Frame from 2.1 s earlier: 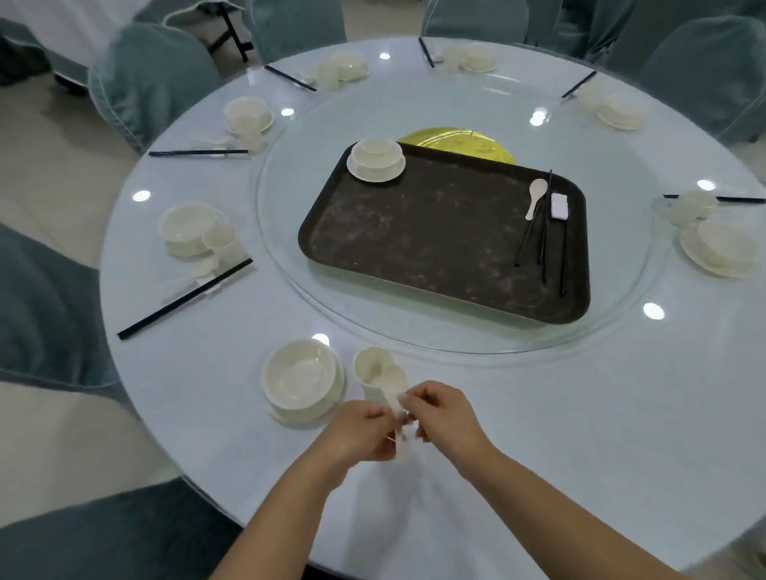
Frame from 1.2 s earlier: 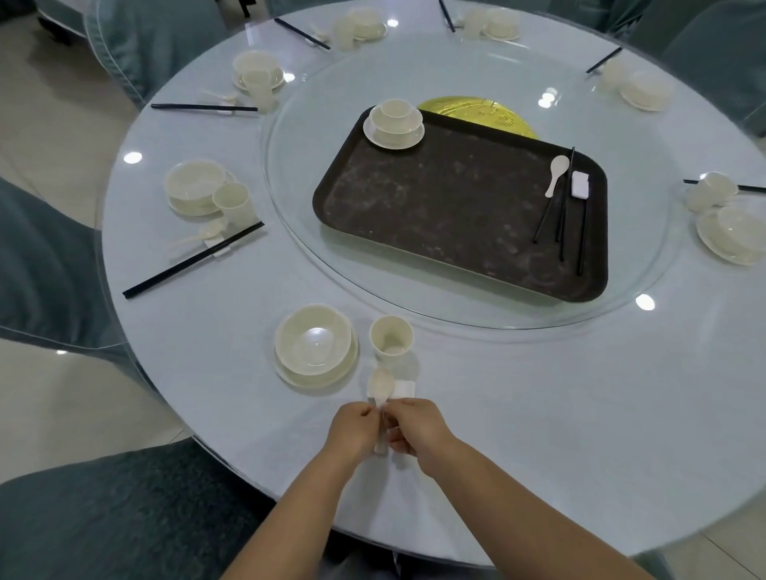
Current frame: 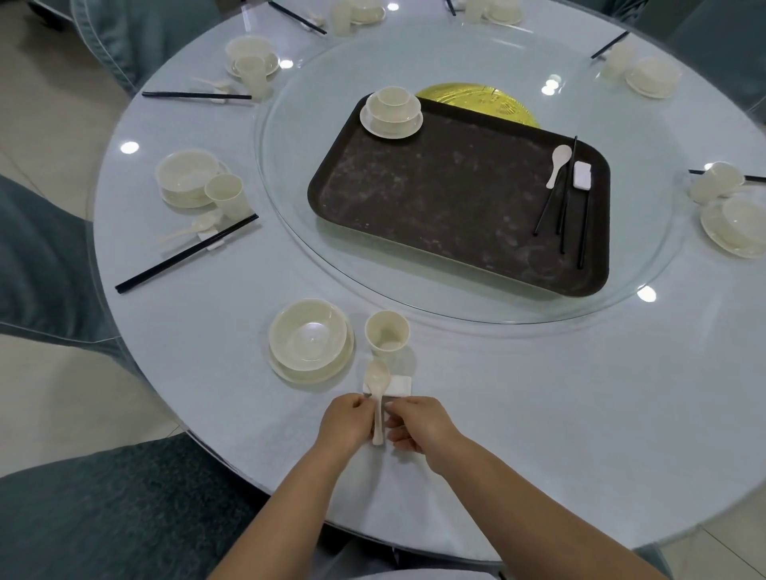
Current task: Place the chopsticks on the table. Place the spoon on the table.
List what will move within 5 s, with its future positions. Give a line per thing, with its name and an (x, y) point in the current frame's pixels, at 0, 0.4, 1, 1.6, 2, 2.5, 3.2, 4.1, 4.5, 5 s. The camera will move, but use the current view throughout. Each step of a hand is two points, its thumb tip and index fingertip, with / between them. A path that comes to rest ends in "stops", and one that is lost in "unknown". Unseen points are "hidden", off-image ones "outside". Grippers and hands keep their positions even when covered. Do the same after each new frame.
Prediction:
pair of black chopsticks: (565, 203) (565, 203) (565, 203) (565, 203) (567, 206) (576, 225) (475, 280) (424, 386) (415, 423) (412, 427)
left hand: (371, 398)/(375, 420) (358, 368)/(356, 390) (442, 256)/(437, 276) (465, 246)/(455, 244) (465, 250)/(456, 249) (490, 257)/(484, 254) (487, 270)/(500, 269) (431, 384)/(439, 387) (419, 418)/(411, 419) (411, 418)/(406, 409)
right hand: (390, 407)/(384, 415) (412, 389)/(406, 401) (536, 286)/(530, 294) (563, 221)/(574, 226) (556, 228)/(563, 233) (567, 249)/(566, 255) (481, 299)/(465, 309) (422, 345)/(419, 351) (414, 393)/(417, 404) (408, 395)/(410, 403)

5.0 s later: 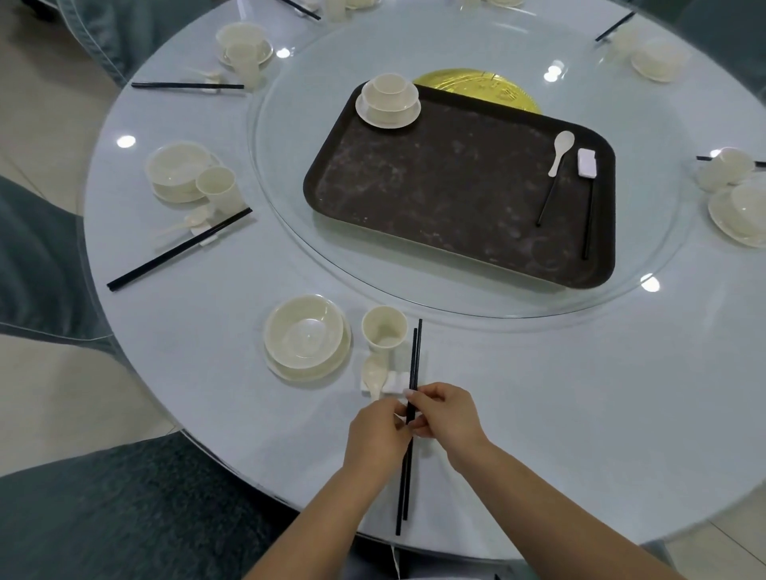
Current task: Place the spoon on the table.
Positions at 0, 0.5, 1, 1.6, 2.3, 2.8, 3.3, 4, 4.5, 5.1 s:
pair of black chopsticks: (410, 425) (410, 425) (406, 428) (399, 433) (397, 433) (394, 428) stops
cream cup: (384, 329) (384, 329) (384, 329) (384, 329) (384, 329) (384, 329) (372, 319) stops
left hand: (409, 415)/(404, 406) (400, 415)/(410, 395) (400, 413)/(410, 410) (391, 412)/(399, 413) (391, 407)/(396, 411) (375, 349)/(367, 327) (368, 340)/(362, 324) (351, 404)/(338, 429) (354, 409)/(347, 428) (353, 408)/(347, 429)
right hand: (406, 392)/(408, 400) (411, 395)/(407, 408) (408, 408)/(411, 408) (402, 409)/(404, 409) (401, 403)/(400, 408) (407, 355)/(412, 334) (393, 329)/(396, 311) (388, 413)/(407, 422) (389, 418)/(398, 415) (389, 416)/(397, 409)

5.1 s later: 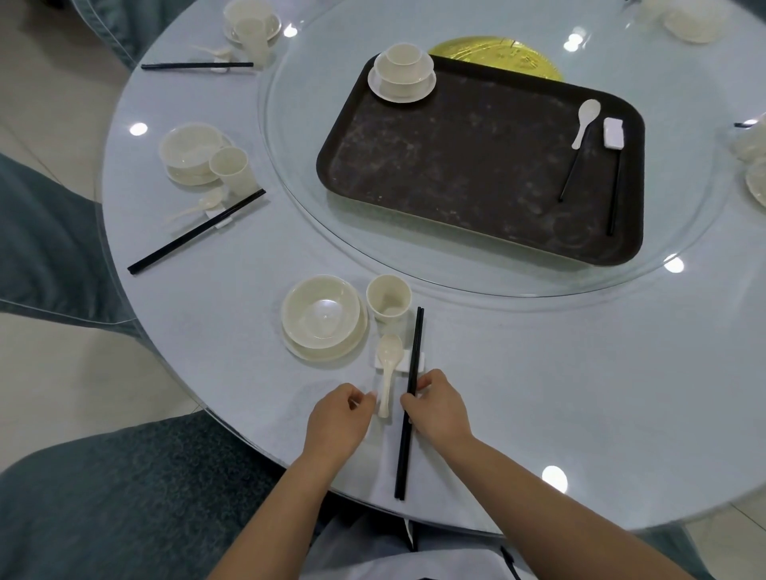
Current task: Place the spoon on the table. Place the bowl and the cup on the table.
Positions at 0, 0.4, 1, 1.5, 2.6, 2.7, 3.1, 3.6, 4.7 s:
pair of black chopsticks: (410, 402) (410, 401) (410, 400) (418, 388) stops
round glass turntable: (492, 121) (492, 121) (492, 121) (492, 121) (492, 121) (492, 121) (489, 120) (485, 129) (453, 111)
left hand: (371, 388)/(365, 408) (370, 388)/(365, 407) (372, 388)/(364, 408) (362, 330)/(358, 314) (402, 250)/(408, 232) (432, 236)/(427, 217) (466, 241)/(451, 215) (515, 262)/(501, 227) outside/(765, 501)
right hand: (406, 395)/(414, 389) (406, 394)/(415, 386) (405, 392)/(415, 386) (429, 340)/(430, 332) (520, 259)/(532, 231) (530, 255)/(542, 223) (549, 279)/(556, 236) (604, 267)/(612, 224) outside

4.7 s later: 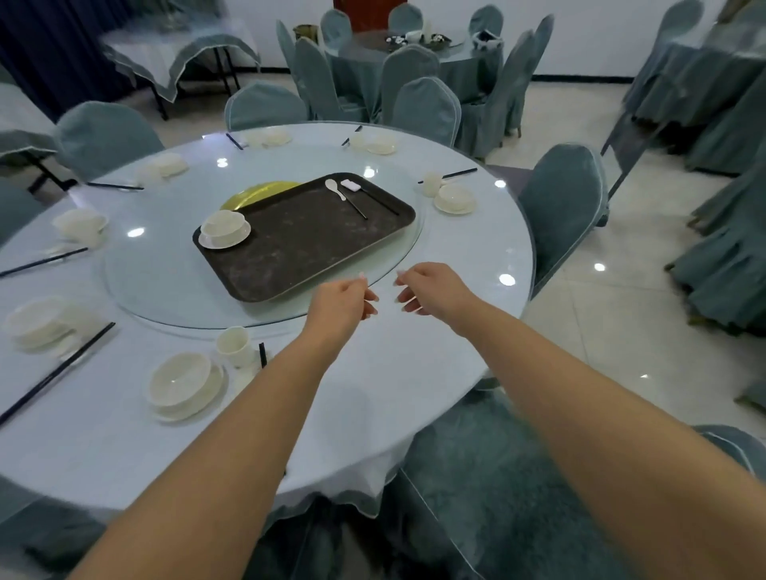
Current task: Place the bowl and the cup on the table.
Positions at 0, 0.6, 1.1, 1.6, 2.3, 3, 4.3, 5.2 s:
left hand: (360, 275)/(376, 301) (504, 283)/(524, 311) (694, 284)/(713, 308) (693, 249)/(708, 268) (601, 205)/(613, 214) (523, 189)/(532, 195) (328, 237)/(332, 236) (235, 246)/(235, 256)
right hand: (401, 271)/(395, 287) (547, 291)/(537, 310) (757, 286)/(741, 304) (742, 251)/(734, 269) (622, 196)/(619, 207) (538, 178)/(538, 186) (359, 202)/(362, 207) (307, 216)/(307, 219)

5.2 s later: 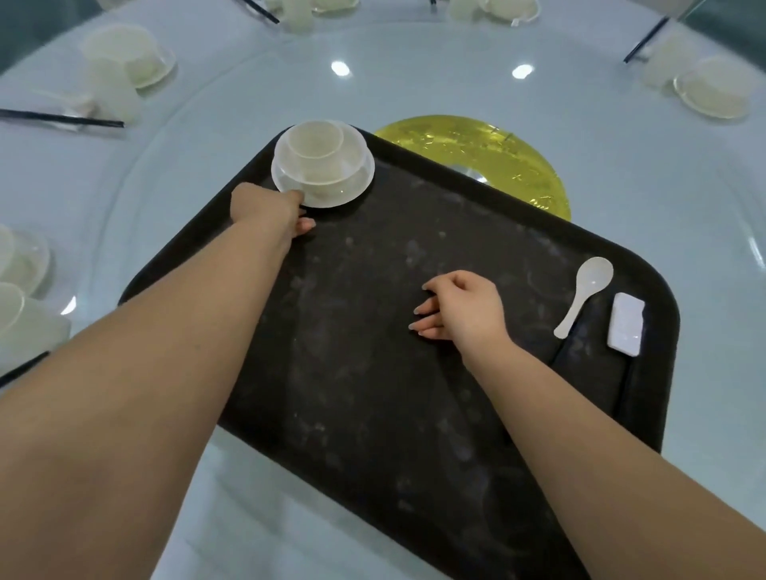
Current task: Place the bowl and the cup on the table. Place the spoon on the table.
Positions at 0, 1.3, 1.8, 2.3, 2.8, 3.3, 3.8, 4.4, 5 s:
cream bowl with saucer: (323, 170) outside outside outside stops
cream cup: (316, 146) outside outside outside outside outside outside stops
left hand: (298, 191)/(286, 203) outside outside outside outside outside outside (522, 458)/(513, 436) (540, 417)/(509, 376)
right hand: (437, 284)/(425, 289) outside outside outside outside outside outside (645, 460)/(643, 447) (611, 338)/(634, 306)

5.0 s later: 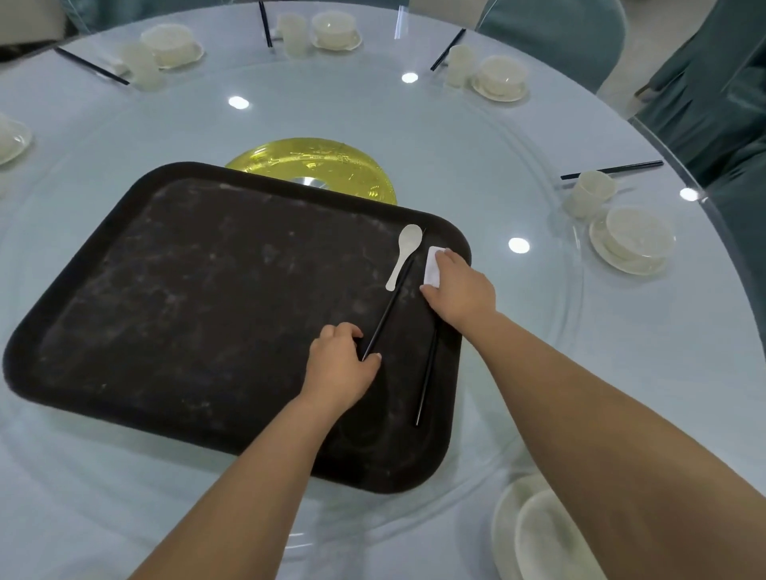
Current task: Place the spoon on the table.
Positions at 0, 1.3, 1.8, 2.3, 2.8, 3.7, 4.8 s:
white chopstick rest: (434, 267) outside outside outside outside outside hidden
pair of black chopsticks: (408, 335) (408, 335) (408, 335) (408, 335) (408, 335) (408, 335) (430, 311)
left hand: (378, 351)/(357, 328) outside outside outside outside (233, 509)/(244, 505) (398, 355)/(396, 357)
right hand: (426, 281)/(441, 254) outside outside outside outside (395, 449)/(399, 435) (407, 343)/(423, 338)

